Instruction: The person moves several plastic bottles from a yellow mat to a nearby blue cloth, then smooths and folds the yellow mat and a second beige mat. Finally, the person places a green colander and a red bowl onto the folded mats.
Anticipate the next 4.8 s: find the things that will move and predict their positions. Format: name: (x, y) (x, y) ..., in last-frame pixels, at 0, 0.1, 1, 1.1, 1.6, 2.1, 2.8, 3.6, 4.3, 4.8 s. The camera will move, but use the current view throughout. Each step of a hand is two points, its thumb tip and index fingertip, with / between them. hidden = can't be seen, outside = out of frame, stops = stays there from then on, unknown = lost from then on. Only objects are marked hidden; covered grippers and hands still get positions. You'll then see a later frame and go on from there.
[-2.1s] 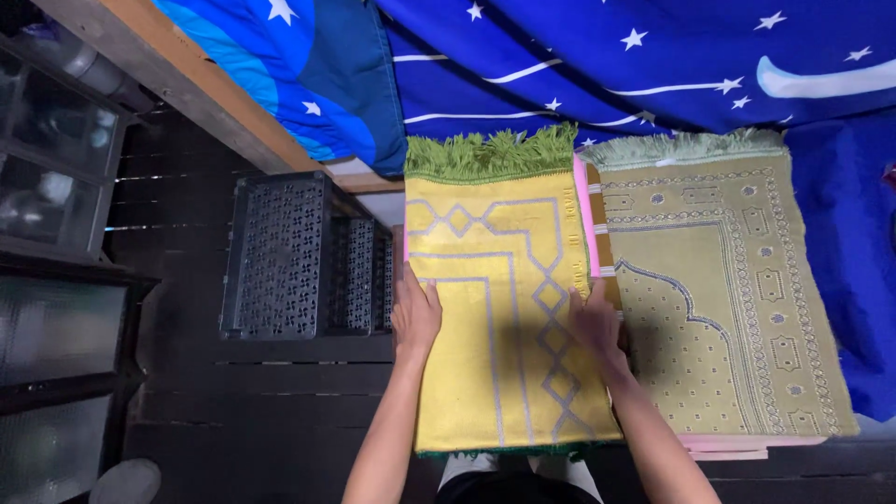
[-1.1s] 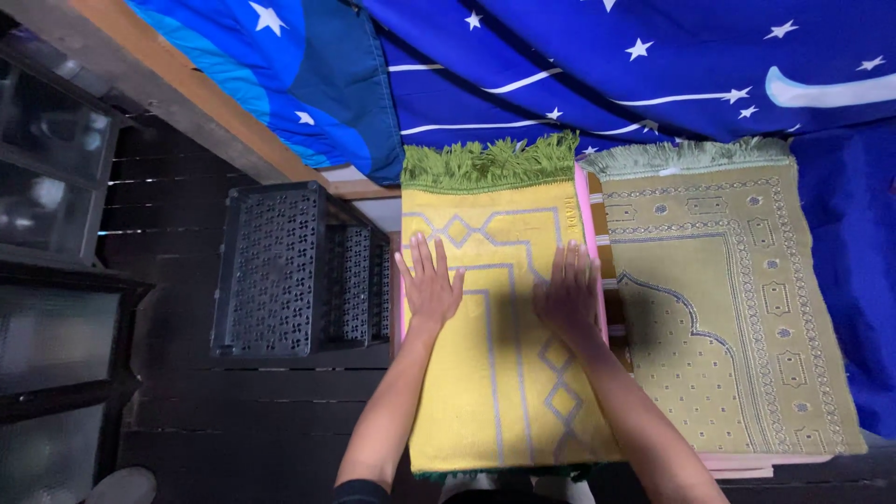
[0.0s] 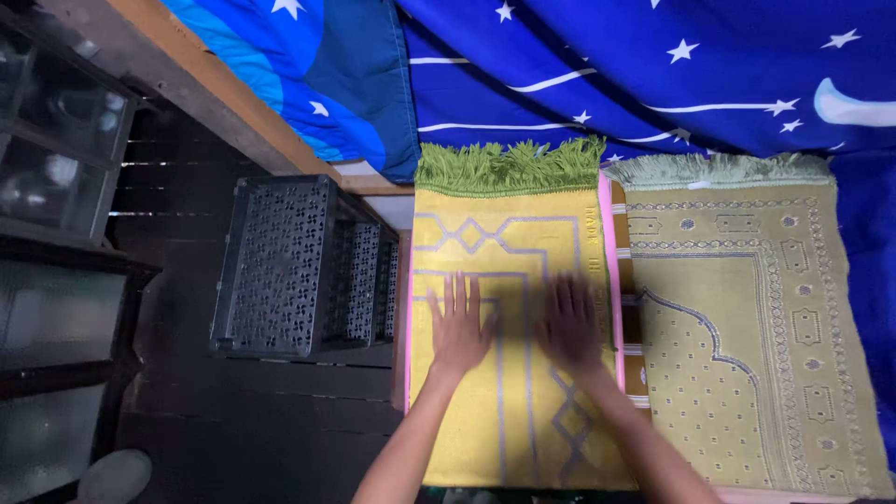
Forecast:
beige patterned prayer mat: (742, 322) (742, 322) (742, 322) (742, 322) (742, 322) (742, 322) (764, 319) (744, 305) (677, 293) (695, 323)
left hand: (493, 318)/(471, 279) (489, 347)/(464, 307) (520, 373)/(495, 329) (542, 381)/(516, 335) (752, 455)/(756, 407) (824, 453)/(826, 427) outside (745, 360)/(755, 347) (538, 372)/(543, 369) (567, 329)/(558, 305)
right hand: (536, 320)/(553, 280) (536, 350)/(551, 311) (577, 397)/(604, 359) (614, 403)/(646, 366) (817, 442)/(894, 438) outside outside outside (720, 370)/(743, 330) (646, 354)/(671, 315)

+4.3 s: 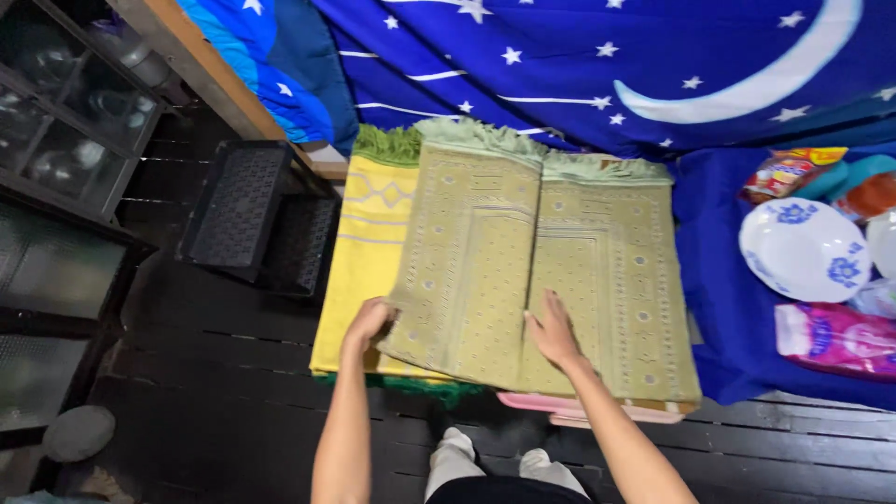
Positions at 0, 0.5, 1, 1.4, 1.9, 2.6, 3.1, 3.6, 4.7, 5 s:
beige patterned prayer mat: (529, 273) (530, 291) (534, 298) (539, 302) (530, 295) (513, 304) (514, 302) (501, 299) (510, 290) (510, 290)
left hand: (392, 312)/(399, 312) (414, 280)/(411, 265) (390, 317)/(388, 307) (392, 329)/(391, 320) (393, 272)/(391, 265) (373, 236)/(378, 224) (381, 299)/(363, 263) (369, 286)/(356, 256) (454, 321)/(446, 290) (548, 331)/(537, 300)
right hand: (527, 315)/(546, 286) (474, 301)/(494, 274) (456, 306)/(476, 276) (462, 309)/(476, 277) (453, 317)/(462, 284) (448, 305)/(458, 274) (450, 303)/(462, 274) (440, 316)/(455, 287) (521, 331)/(537, 305) (578, 352)/(599, 327)

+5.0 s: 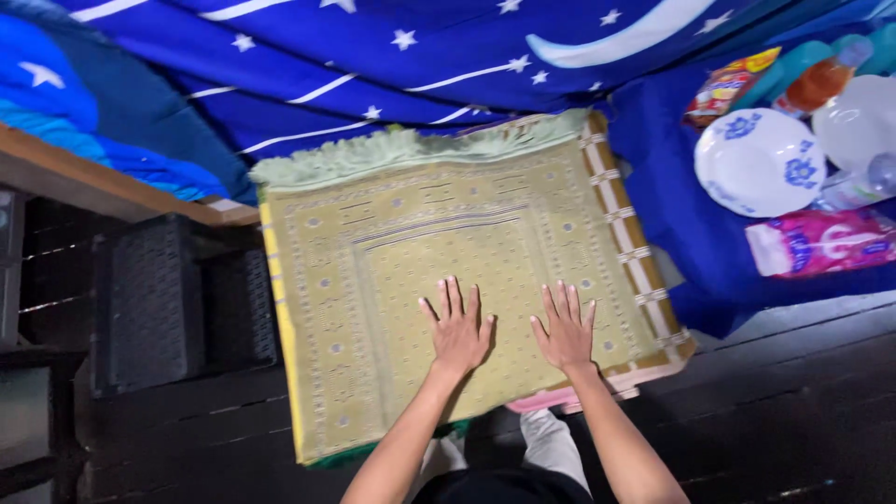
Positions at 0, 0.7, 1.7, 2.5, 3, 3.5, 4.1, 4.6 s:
beige patterned prayer mat: (451, 280) (451, 280) (451, 280) (434, 261) (439, 261) (440, 260) (428, 259) (438, 261)
left hand: (491, 317)/(471, 286) (567, 227)/(561, 200) (429, 191)/(399, 168) (427, 184)/(398, 164) (460, 186)/(440, 162) (514, 179)/(496, 151) stops
right hand: (533, 320)/(547, 287) (569, 294)/(585, 256) (534, 183)/(566, 153) (524, 173)/(529, 181) (544, 162)/(547, 148) (553, 138)/(548, 120) (540, 135)/(550, 122) (513, 146)/(516, 115)

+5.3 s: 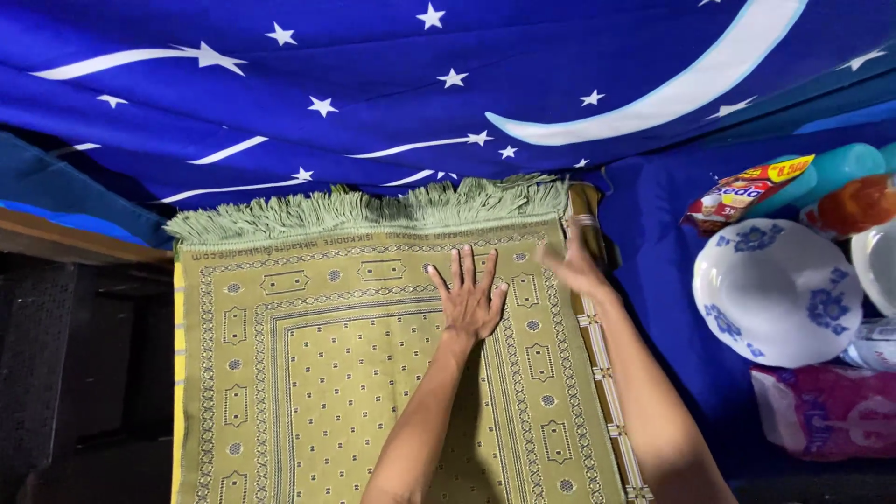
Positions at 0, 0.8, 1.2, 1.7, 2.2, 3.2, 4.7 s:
left hand: (502, 286)/(491, 251) (500, 321)/(482, 283) (494, 335)/(474, 294) (375, 335)/(357, 298) (358, 388)/(327, 354) outside/(450, 480) outside
right hand: (538, 253)/(573, 207) (510, 290)/(519, 256) (506, 288)/(520, 256) (490, 355)/(509, 315) (480, 400)/(502, 360) outside/(521, 462) outside

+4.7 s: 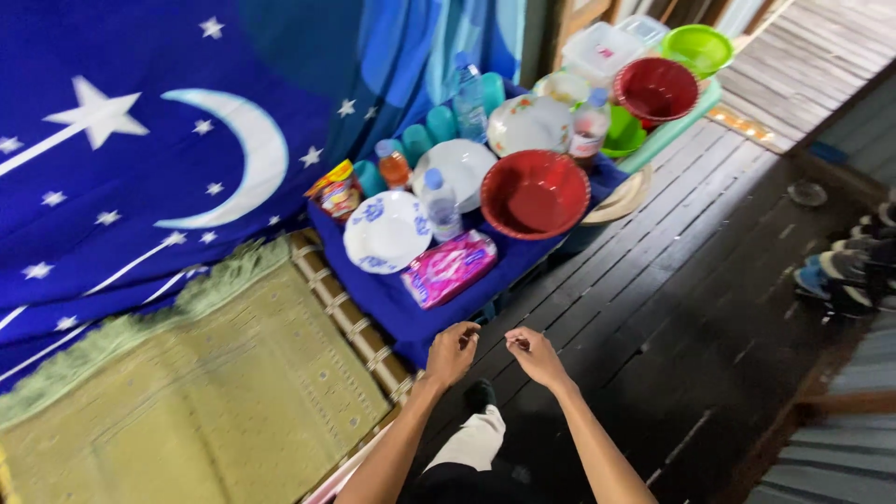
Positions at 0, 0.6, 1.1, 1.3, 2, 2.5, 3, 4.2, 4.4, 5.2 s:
round green colander: (696, 49) (696, 49) (696, 49) (696, 49) (696, 49) (696, 49) (696, 49) (696, 49) (696, 49) (673, 65)
left hand: (474, 335)/(476, 326) (573, 263)/(576, 255) (667, 216)/(670, 210) (707, 191)/(708, 187) (763, 128)/(760, 126) (755, 70)/(753, 66) (725, 41)/(720, 38) (684, 39)/(673, 25) (679, 41)/(667, 24) (667, 43)/(659, 33)
right hand: (509, 342)/(508, 337) (594, 276)/(593, 272) (682, 230)/(681, 228) (715, 216)/(713, 215) (783, 156)/(779, 153) (776, 89)/(772, 83) (754, 42)/(744, 41) (708, 27)/(701, 19) (702, 23)/(692, 14) (677, 43)/(663, 61)

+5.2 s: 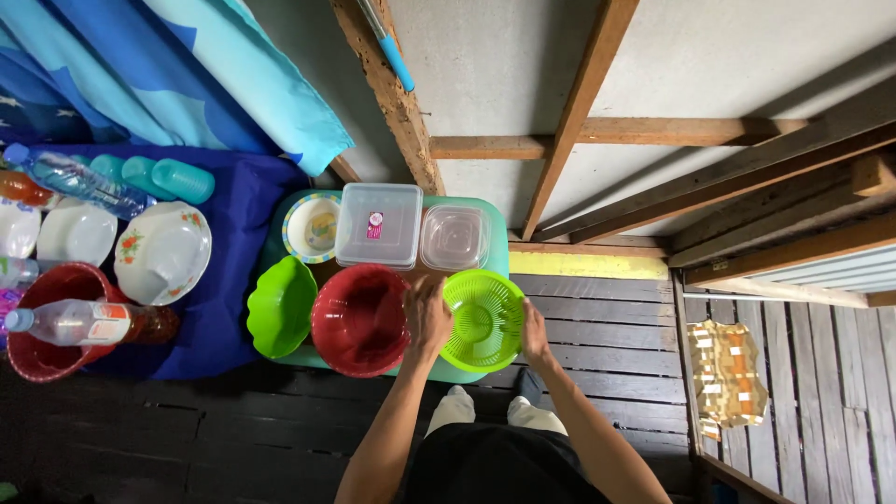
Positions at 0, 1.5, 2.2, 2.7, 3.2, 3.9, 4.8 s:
round green colander: (480, 321) (317, 381) (206, 459) (147, 482) (97, 448) (48, 446) outside
left hand: (441, 299)/(445, 278) (257, 454)/(263, 421) outside outside outside/(58, 502) outside/(18, 495) outside
right hand: (527, 299)/(512, 299) (337, 316)/(313, 336) (195, 396)/(182, 423) (121, 425)/(114, 456) (63, 394)/(54, 419) outside outside

